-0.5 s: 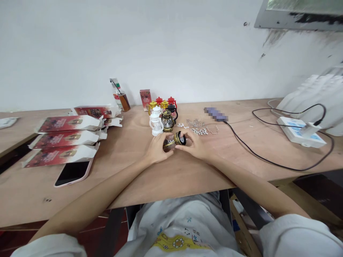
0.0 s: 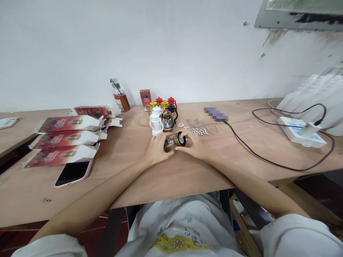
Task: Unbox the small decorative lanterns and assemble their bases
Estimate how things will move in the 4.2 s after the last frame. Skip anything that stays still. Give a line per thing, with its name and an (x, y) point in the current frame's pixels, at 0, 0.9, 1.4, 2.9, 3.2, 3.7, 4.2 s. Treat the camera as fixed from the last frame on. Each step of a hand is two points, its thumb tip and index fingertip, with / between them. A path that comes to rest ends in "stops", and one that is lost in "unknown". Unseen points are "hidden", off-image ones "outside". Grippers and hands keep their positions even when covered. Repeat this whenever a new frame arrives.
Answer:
left hand: (174, 149)/(173, 136) (174, 147)/(171, 136) (174, 148)/(172, 136) (171, 145)/(168, 135) (169, 145)/(166, 134) stops
right hand: (177, 149)/(181, 140) (183, 125)/(182, 126) (183, 125)/(182, 125) (180, 133)/(177, 134) (179, 133)/(179, 132) (179, 135)/(181, 132) (179, 137)/(179, 132)

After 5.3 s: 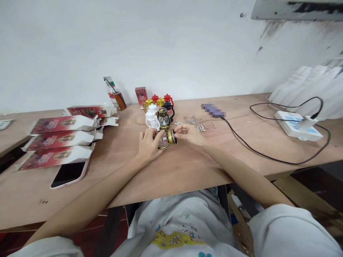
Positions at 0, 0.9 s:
bronze mini lantern with black base: (167, 138) (161, 135)
right hand: (173, 137)/(175, 132) (207, 118)/(208, 118)

